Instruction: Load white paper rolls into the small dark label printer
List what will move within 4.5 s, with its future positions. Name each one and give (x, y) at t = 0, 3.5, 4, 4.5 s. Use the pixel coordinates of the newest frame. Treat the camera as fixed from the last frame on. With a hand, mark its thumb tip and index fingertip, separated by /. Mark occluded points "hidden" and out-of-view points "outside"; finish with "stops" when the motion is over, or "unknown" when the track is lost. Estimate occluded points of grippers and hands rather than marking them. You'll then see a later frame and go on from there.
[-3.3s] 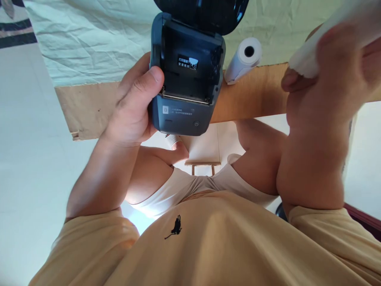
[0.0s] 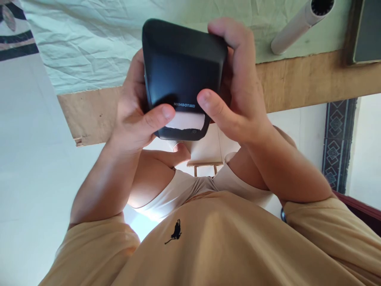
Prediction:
white paper roll with narrow core: (186, 121) (241, 39) (236, 42) (236, 42)
white paper roll with wide core: (301, 26) (301, 26) (308, 17) (254, 47)
left hand: (176, 105)/(170, 48) (135, 65)/(169, 63) (133, 60)/(168, 69) (141, 65)/(172, 68)
right hand: (204, 95)/(206, 31) (227, 69)/(239, 17) (281, 43)/outside (284, 67)/(276, 30)

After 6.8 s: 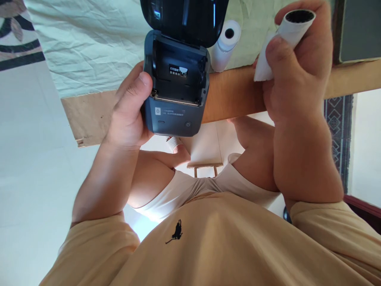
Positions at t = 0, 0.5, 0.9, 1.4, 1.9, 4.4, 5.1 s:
small dark label printer: (177, 78) (174, 79) (170, 90) (169, 94) (172, 71) (180, 85) (179, 82)
white paper roll with wide core: (285, 43) (286, 34) (229, 59) (179, 81) (173, 93) (184, 118) (181, 114)
left hand: (126, 70)/(168, 70) (129, 72)/(163, 73) (145, 76)/(165, 72) (151, 78)/(166, 68) (150, 104)/(162, 72) (157, 132)/(166, 78) (160, 137)/(167, 75)
right hand: (274, 49)/(272, 24) (286, 39)/outside unknown

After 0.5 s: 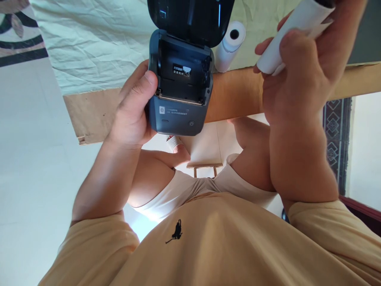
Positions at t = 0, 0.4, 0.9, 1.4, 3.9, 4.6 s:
small dark label printer: (180, 78) (176, 89) (175, 93) (179, 70) (185, 84) (185, 81)
white paper roll with wide core: (293, 35) (236, 58) (184, 80) (178, 92) (188, 117) (185, 112)
left hand: (137, 69)/(169, 71) (151, 74)/(172, 70) (159, 76)/(173, 67) (157, 102)/(168, 70) (162, 131)/(171, 76) (164, 135)/(172, 74)

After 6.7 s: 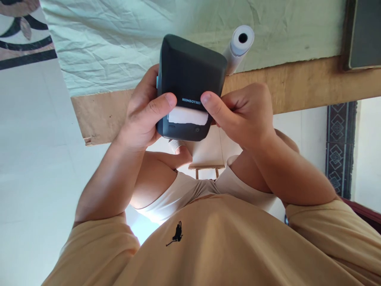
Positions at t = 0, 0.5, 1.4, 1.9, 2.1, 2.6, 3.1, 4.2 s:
small dark label printer: (189, 85) (187, 81) (187, 79) (186, 80) (186, 79) (183, 72) (183, 73) (181, 75)
white paper roll with wide core: (188, 116) (185, 113) (185, 110) (185, 110) (185, 110) (185, 106) (184, 107) (182, 111)
left hand: (156, 90)/(179, 73) (169, 79)/(178, 72) (161, 75)/(179, 68) (161, 75)/(177, 71) (161, 75)/(178, 69) (124, 46)/(187, 53) (127, 47)/(189, 52) (134, 57)/(175, 62)
right hand: (200, 97)/(230, 127) (195, 96)/(219, 131) (195, 93)/(219, 126) (200, 93)/(221, 125) (199, 95)/(222, 126) (200, 91)/(217, 122) (198, 93)/(219, 124) (196, 99)/(220, 126)

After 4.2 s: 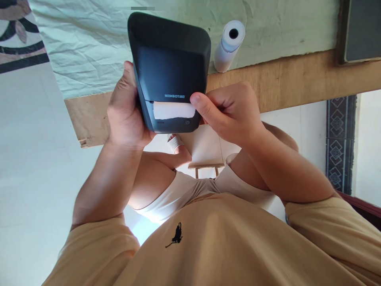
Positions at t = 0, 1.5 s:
left hand: (122, 56)/(163, 61) (125, 51)/(168, 55)
right hand: (188, 98)/(214, 124) (195, 94)/(228, 118)

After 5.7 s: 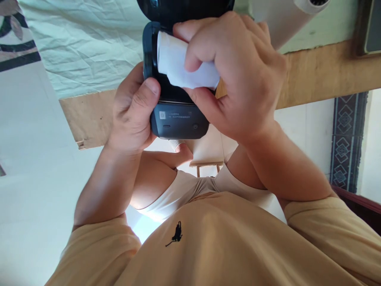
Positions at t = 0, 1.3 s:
small dark label printer: (177, 97) (180, 79)
left hand: (147, 68)/(176, 66) (159, 122)/(161, 63)

